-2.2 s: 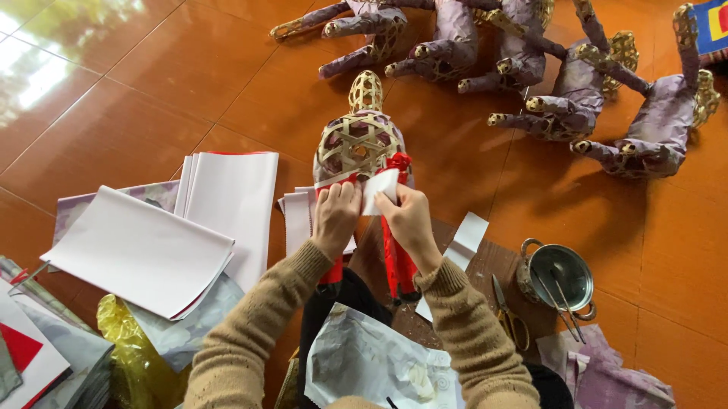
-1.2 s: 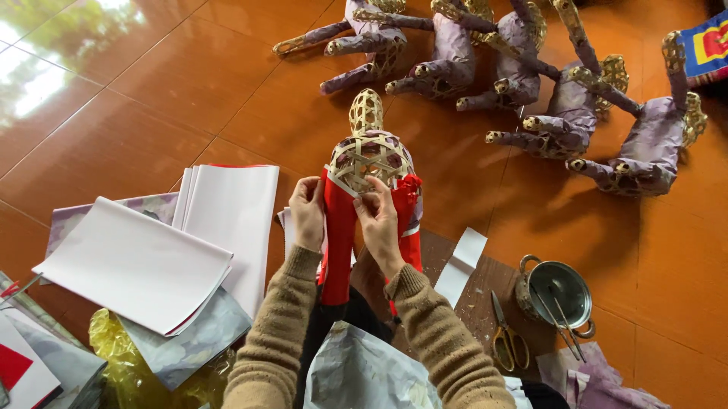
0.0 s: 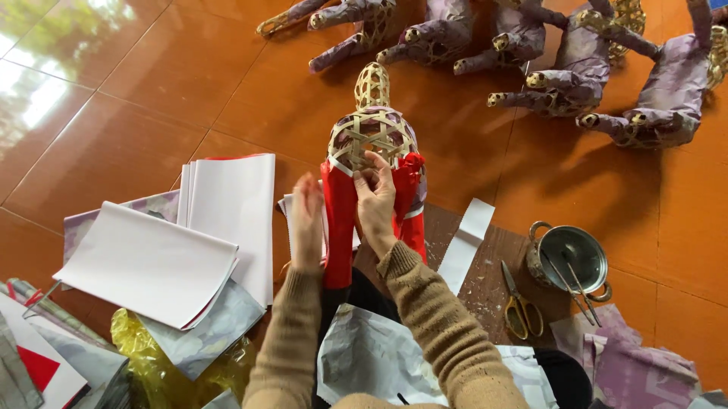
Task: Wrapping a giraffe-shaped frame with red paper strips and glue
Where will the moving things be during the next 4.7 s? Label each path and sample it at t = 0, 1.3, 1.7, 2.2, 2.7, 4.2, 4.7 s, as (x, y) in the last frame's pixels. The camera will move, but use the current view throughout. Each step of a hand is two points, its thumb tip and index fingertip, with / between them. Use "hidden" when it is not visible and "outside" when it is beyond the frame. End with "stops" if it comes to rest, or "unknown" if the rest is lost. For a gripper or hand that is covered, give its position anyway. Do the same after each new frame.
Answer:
red paper strip with white back: (339, 186) (357, 177) stops
red paper strip with white back: (464, 247) (464, 247) (462, 250) (455, 263) (453, 268) (452, 271) (457, 253)
thin glue stick with white tip: (566, 285) (582, 259) (569, 257) (490, 250) (570, 261) (512, 239) (476, 323)
left hand: (320, 191)/(310, 175) (448, 287)/(436, 266) (436, 292)/(429, 286) (434, 320)/(432, 307) (439, 317)/(436, 301) (431, 321)/(429, 302) (447, 276)/(449, 277)
right hand: (355, 171)/(368, 151) (581, 284)/(578, 283) (569, 293)/(564, 284) (497, 281)/(491, 271) (574, 291)/(572, 289) (510, 274)/(510, 261) (485, 367)/(479, 350)

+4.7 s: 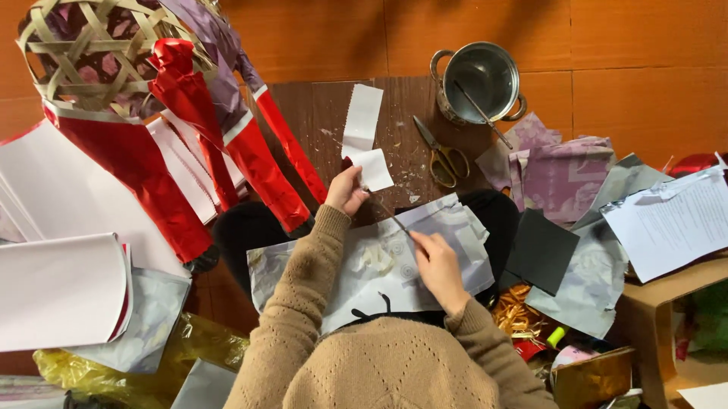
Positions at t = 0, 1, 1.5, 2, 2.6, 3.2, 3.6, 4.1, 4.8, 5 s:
woven bamboo giraffe frame with red legs: (134, 85) (134, 85) (134, 85) (219, 94) (238, 86) (205, 102) (214, 94) (198, 102) (206, 95) (209, 90)
red paper strip with white back: (363, 139) (359, 140) (247, 89) (244, 164) (238, 159) (216, 157) (214, 172) (215, 164) (251, 138) (257, 131)
thin glue stick with white tip: (392, 218) (394, 159) (394, 159) (394, 159) hidden hidden hidden hidden hidden hidden
left hand: (362, 168)/(365, 166) (366, 154)/(362, 146) (167, 127)/(212, 109) (233, 161)/(283, 184) (290, 172)/(296, 193) (194, 173)/(251, 166) (185, 168)/(226, 163) (219, 164)/(251, 151) (298, 164)/(279, 120) (305, 164)/(287, 123)
right hand: (417, 248)/(408, 236) (366, 175)/(370, 172) (275, 96)/(266, 84) (267, 213)/(274, 214) (249, 184)/(259, 193) (267, 177)/(226, 173) (243, 197)/(236, 163) (292, 146)/(268, 145) (284, 97)/(283, 96) (282, 86)/(277, 101)

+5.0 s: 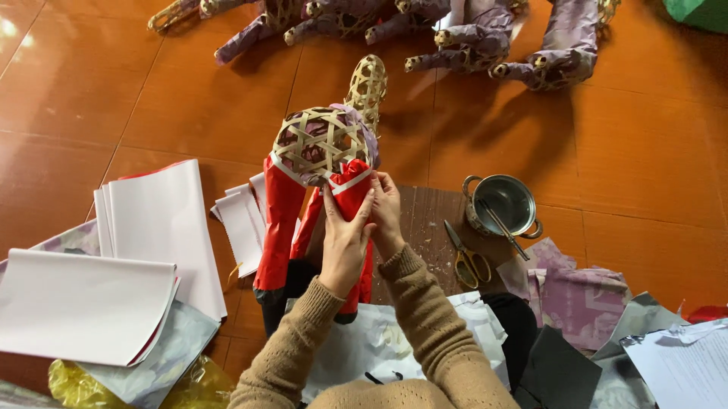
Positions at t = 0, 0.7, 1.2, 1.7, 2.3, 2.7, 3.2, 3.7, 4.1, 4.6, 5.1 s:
woven bamboo giraffe frame with red legs: (324, 162) (324, 170) (322, 173) (317, 169) (327, 162) (322, 161) (298, 166) (312, 164) stops
red paper strip with white back: (351, 191) (352, 198) (351, 199) (348, 187) (348, 187) (348, 187) (348, 187) (348, 187) (348, 187) (349, 175) (344, 176)
thin glue stick with white tip: hidden hidden hidden hidden hidden hidden hidden (504, 218) (475, 203) (378, 206) (365, 221)
left hand: (374, 221)/(372, 190) (373, 230)/(373, 198) (379, 238)/(374, 200) (332, 240)/(309, 209) (311, 260)/(290, 225) (311, 265)/(283, 224) (277, 268)/(261, 232) (267, 222)/(248, 198) (366, 205)/(364, 187) (367, 194)/(366, 171) (365, 194)/(367, 167)
right hand: (370, 169)/(364, 177) (368, 169)/(370, 161) (365, 154)/(358, 164) (375, 215)/(364, 201) (361, 263)/(378, 210) (355, 261)/(351, 239) (417, 218)/(414, 207) (524, 234)/(524, 237) (489, 246)/(484, 235) (396, 246)/(391, 236) (380, 251)/(373, 244)

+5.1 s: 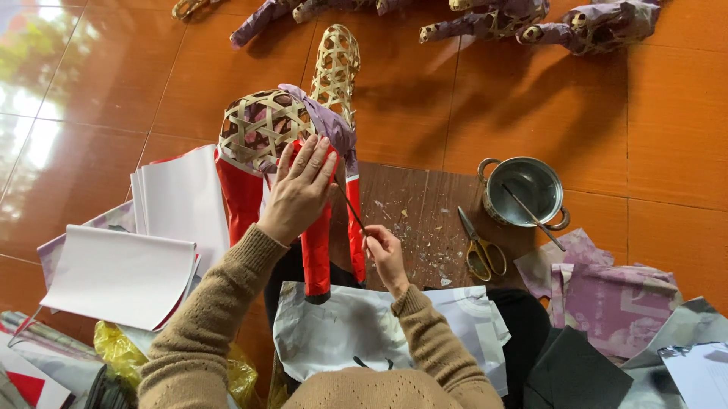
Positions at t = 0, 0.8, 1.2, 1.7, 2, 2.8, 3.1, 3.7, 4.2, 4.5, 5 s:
woven bamboo giraffe frame with red legs: (280, 153) (280, 154) (272, 155) (273, 152) (284, 154) (266, 155) (262, 151) (298, 148) (301, 151) (293, 159) (291, 161)
red paper strip with white back: (323, 164) (327, 161) (323, 166) (323, 166) (322, 173) (324, 184) stops
thin glue stick with white tip: (351, 209) (355, 196) (477, 197) (528, 214) stops
left hand: (337, 183)/(337, 154) (326, 179)/(335, 143) (329, 176)/(331, 137) (318, 251)/(311, 220) (334, 254)/(327, 226) (314, 265)/(275, 220) (246, 248)/(217, 219) (279, 265)/(268, 219) (278, 266)/(270, 222) (274, 269)/(268, 226) (268, 267)/(267, 226)
right hand: (368, 240)/(361, 233) (368, 218)/(362, 212) (465, 238)/(455, 229) (474, 208)/(472, 206) (314, 174)/(313, 176) (330, 169)/(323, 172) (284, 251)/(329, 203) (328, 277)/(340, 233) (320, 276)/(342, 227) (340, 203)/(343, 163) (341, 165)/(337, 144)

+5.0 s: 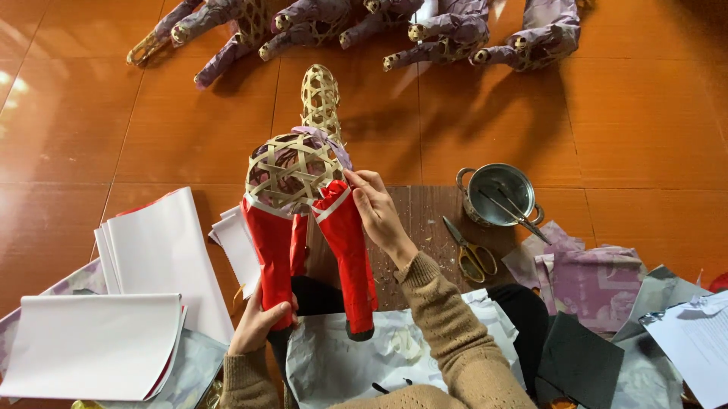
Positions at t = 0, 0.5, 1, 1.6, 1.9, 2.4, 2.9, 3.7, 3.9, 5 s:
woven bamboo giraffe frame with red legs: (298, 193) (296, 194) (299, 193) (306, 189) (312, 184) (309, 172) (328, 168) (303, 243) stops
red paper strip with white back: (235, 248) (235, 248) (235, 248) (235, 248) (235, 248) (235, 248) (238, 250) (331, 253) (420, 299) (401, 308)
left hand: (290, 302)/(277, 261) (290, 302)/(281, 262) (291, 302)/(281, 262) (294, 303)/(278, 263) (308, 310)/(283, 264) (228, 281)/(223, 280) (247, 286)/(239, 286) (369, 362)/(368, 361) (436, 360)/(438, 348) (404, 300)/(402, 288)
right hand: (357, 190)/(345, 171) (349, 179)/(341, 174) (345, 172)/(347, 183) (373, 202)/(364, 196) (350, 310)/(355, 263) (377, 261)/(370, 241) (375, 268)/(374, 256) (431, 336)/(401, 273) (442, 313)/(442, 280) (476, 258)/(479, 242)

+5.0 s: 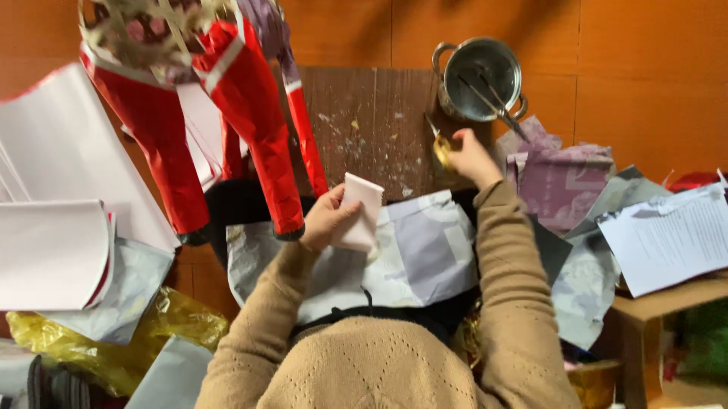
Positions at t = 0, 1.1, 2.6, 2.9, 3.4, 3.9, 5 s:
red paper strip with white back: (358, 212) (352, 270) (348, 270) (337, 289) (333, 287) (349, 276) (372, 168)
gold-handled scissors: (442, 145) (401, 315) (376, 332) (402, 321) (402, 315) (404, 304) (463, 151)
left hand: (361, 204)/(361, 191) (352, 271)/(363, 236) (352, 232)/(358, 213) (351, 253)/(369, 231) (356, 260)/(372, 245) (366, 251)/(381, 243) (384, 159)/(381, 147)
right hand: (446, 158)/(452, 139) (431, 325)/(380, 304) (372, 351)/(366, 315) (415, 340)/(386, 311) (429, 323)/(384, 303) (417, 292)/(382, 295) (392, 123)/(394, 116)

